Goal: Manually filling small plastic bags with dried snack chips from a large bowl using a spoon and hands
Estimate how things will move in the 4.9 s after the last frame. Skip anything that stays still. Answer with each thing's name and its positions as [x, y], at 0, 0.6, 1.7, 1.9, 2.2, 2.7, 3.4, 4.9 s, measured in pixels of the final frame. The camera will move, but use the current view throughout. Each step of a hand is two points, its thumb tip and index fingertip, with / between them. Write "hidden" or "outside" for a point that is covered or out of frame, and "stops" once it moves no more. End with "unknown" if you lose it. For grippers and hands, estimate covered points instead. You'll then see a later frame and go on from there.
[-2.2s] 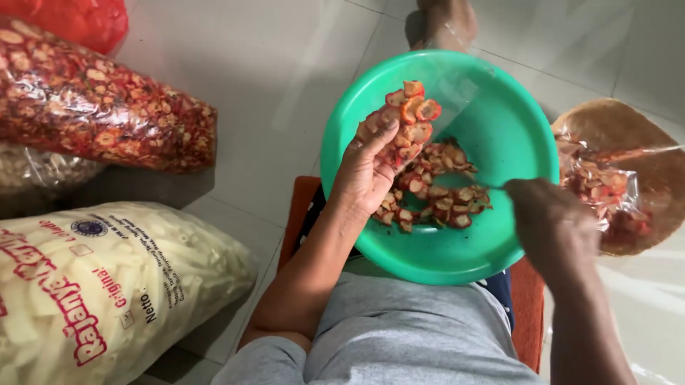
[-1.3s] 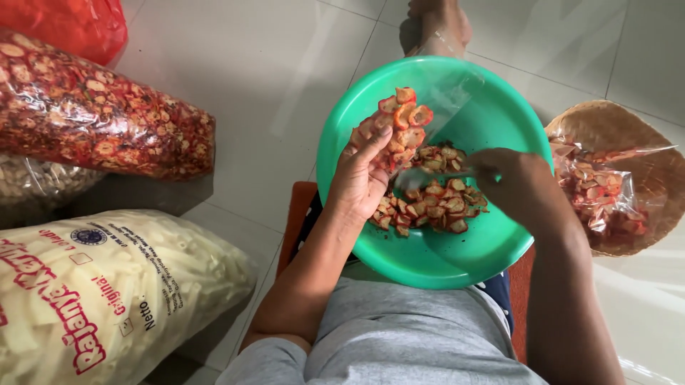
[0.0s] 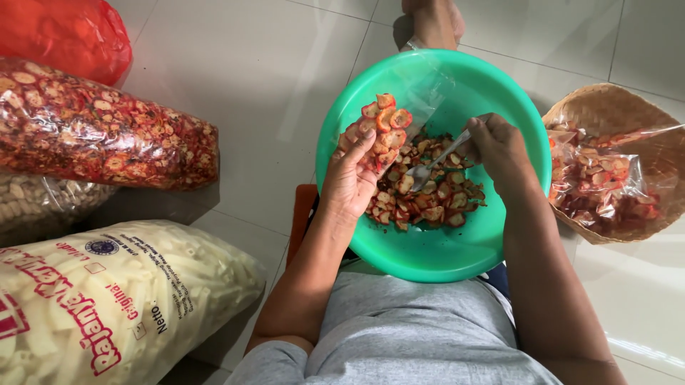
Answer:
small clear plastic bag of chips: [390, 122] [397, 135] [409, 139] [409, 141] [390, 132] [383, 117] [382, 117] [399, 133]
metal spoon: [445, 153] [543, 109] [512, 105] [506, 102] [563, 77] [419, 159] [528, 163] [541, 120]
left hand: [368, 131]/[363, 121] [382, 136]/[397, 113] [386, 146]/[398, 129] [387, 153]/[389, 140] [369, 137]/[379, 137] [363, 128]/[361, 110] [362, 132]/[369, 110] [381, 140]/[389, 121]
right hand: [474, 121]/[465, 133] [635, 65]/[623, 79] [587, 70]/[586, 82] [591, 70]/[580, 77] outside/[646, 72] [446, 136]/[442, 135] [581, 148]/[574, 151] [649, 102]/[631, 98]

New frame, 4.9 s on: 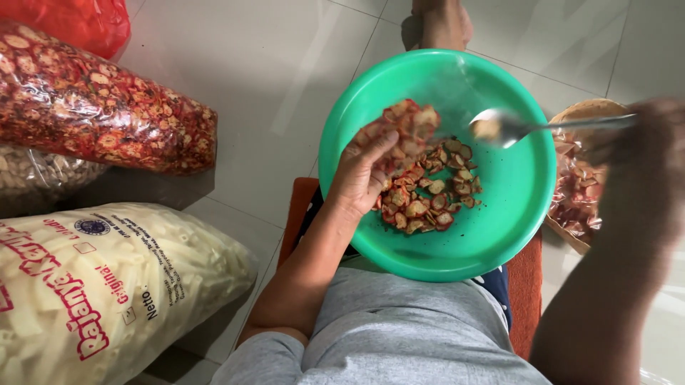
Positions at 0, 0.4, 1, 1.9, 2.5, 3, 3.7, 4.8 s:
small clear plastic bag of chips: [411, 128] [420, 132] [401, 113] [403, 113] [401, 114] [397, 115] [419, 142] [424, 139]
metal spoon: [551, 126] [536, 102] [497, 138] [476, 164] [430, 172] [448, 170] [573, 106] [531, 109]
left hand: [393, 134]/[401, 116] [397, 138]/[408, 121] [381, 129]/[388, 105] [381, 127]/[376, 114] [382, 126]/[377, 112] [378, 125]/[372, 110] [402, 146]/[410, 134] [398, 147]/[413, 117]
right hand: [661, 116]/[642, 110] [645, 100]/[631, 98] [529, 130]/[527, 134] [513, 151]/[512, 152] [461, 158]/[453, 157] [500, 148]/[488, 151] [680, 97]/[659, 95] [630, 108]/[631, 106]

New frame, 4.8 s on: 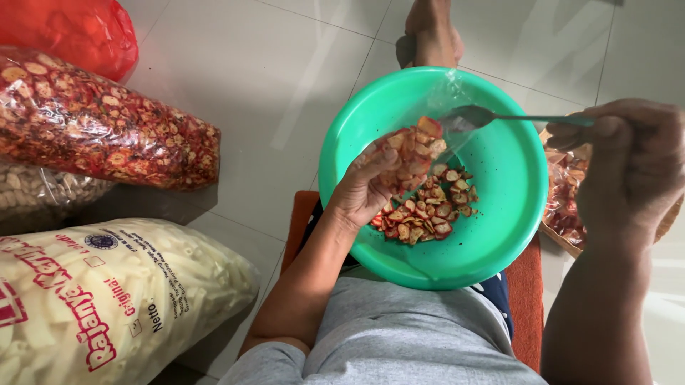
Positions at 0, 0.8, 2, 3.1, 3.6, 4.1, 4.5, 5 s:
small clear plastic bag of chips: [417, 148] [399, 129] [385, 125] [392, 127] [404, 140] [422, 155] [399, 135] [394, 119]
metal spoon: [518, 118] [514, 163] [425, 187] [442, 191] [508, 163] [507, 128] [533, 156] [432, 205]
left hand: [392, 155]/[407, 127] [377, 142]/[387, 119] [364, 134]/[361, 116] [373, 136]/[371, 115] [386, 143]/[406, 131] [398, 153]/[413, 138] [373, 135]/[398, 124] [366, 135]/[372, 105]
right hand: [610, 115]/[611, 114] [544, 154]/[546, 162] [443, 191]/[430, 182] [489, 172]/[474, 174] [596, 155]/[579, 157] [593, 131]/[593, 133] [585, 174]/[590, 166] [460, 210]/[459, 202]

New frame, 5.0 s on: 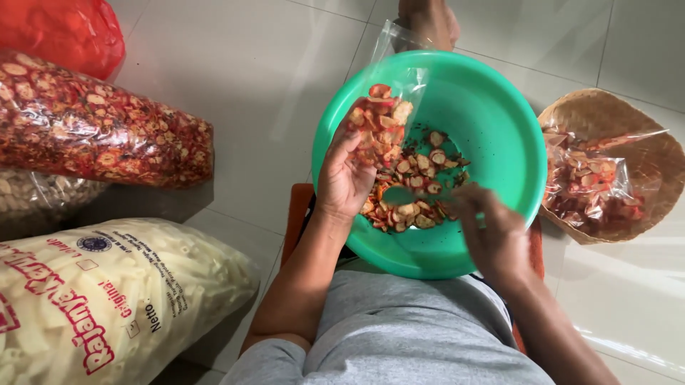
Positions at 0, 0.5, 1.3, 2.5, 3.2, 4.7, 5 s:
small clear plastic bag of chips: [385, 110] [388, 113] [387, 119] [376, 117] [420, 146] [400, 122] [397, 120]
metal spoon: [428, 197] [498, 141] [454, 157] [472, 150] [567, 115] [491, 167] [462, 177]
left hand: [358, 129]/[363, 97] [380, 138]/[367, 103] [377, 133]/[369, 112] [368, 132]/[367, 109] [408, 163]/[413, 134] [395, 142]/[394, 120] [393, 142]/[391, 122]
right hand: [458, 202]/[456, 193] [533, 149]/[531, 150] [489, 148]/[482, 147] [527, 137]/[517, 136] [672, 98]/[653, 99] [541, 170]/[538, 166] [496, 173]/[492, 169]

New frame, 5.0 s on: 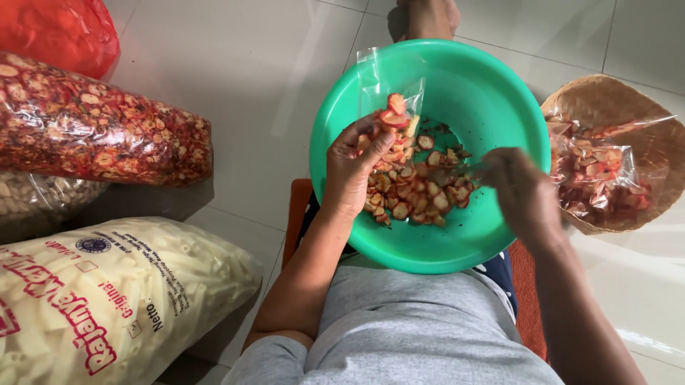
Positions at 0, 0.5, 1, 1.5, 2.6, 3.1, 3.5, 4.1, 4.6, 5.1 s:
small clear plastic bag of chips: [392, 115] [394, 116] [391, 117] [424, 140] [433, 156] [406, 132] [370, 113] [374, 125] [362, 124] [366, 125]
metal spoon: [460, 171] [451, 173] [452, 174] [564, 110] [481, 124] [560, 89] [425, 188] [472, 130] [445, 144] [432, 142]
left hand: [388, 138]/[386, 117] [397, 137]/[383, 117] [387, 140]/[381, 117] [417, 168]/[418, 145] [418, 177]/[427, 150] [398, 154]/[405, 134] [369, 126]/[360, 109] [379, 131]/[364, 109] [369, 129]/[358, 107] [368, 130]/[360, 108]
right hand: [495, 166]/[490, 162] [487, 154]/[477, 156] [501, 146]/[489, 148] [666, 89]/[651, 88] [555, 110]/[560, 112] [680, 118]/[638, 102] [467, 180]/[452, 185] [507, 123]/[504, 124] [500, 122]/[486, 125] [457, 126]/[450, 127]

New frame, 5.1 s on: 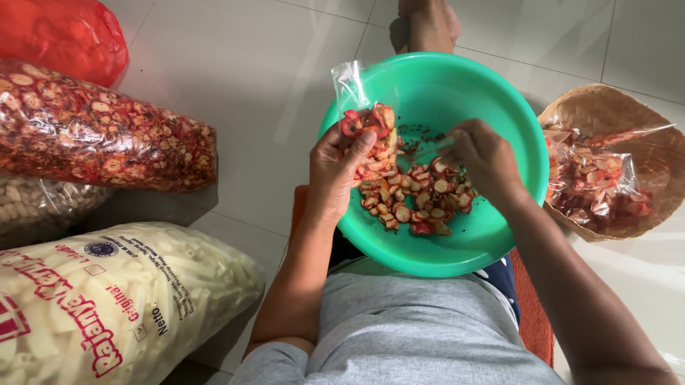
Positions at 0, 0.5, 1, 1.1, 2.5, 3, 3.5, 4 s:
small clear plastic bag of chips: [369, 130] [365, 129] [417, 159] [427, 167] [384, 130] [377, 121] [381, 123] [373, 122]
metal spoon: [435, 147] [455, 141] [551, 106] [545, 104] [418, 201] [496, 192] [456, 162] [455, 166]
left hand: [371, 135]/[363, 114] [368, 139]/[364, 116] [410, 177]/[415, 155] [415, 182]/[420, 154] [382, 145]/[381, 122] [381, 154]/[372, 120] [385, 156]/[381, 120] [379, 155]/[374, 121]
right hand: [459, 132]/[452, 132] [511, 121]/[501, 119] [662, 76]/[648, 69] [656, 68]/[643, 64] [437, 202]/[438, 194] [522, 190]/[529, 183] [494, 151]/[489, 151] [515, 147]/[503, 142]

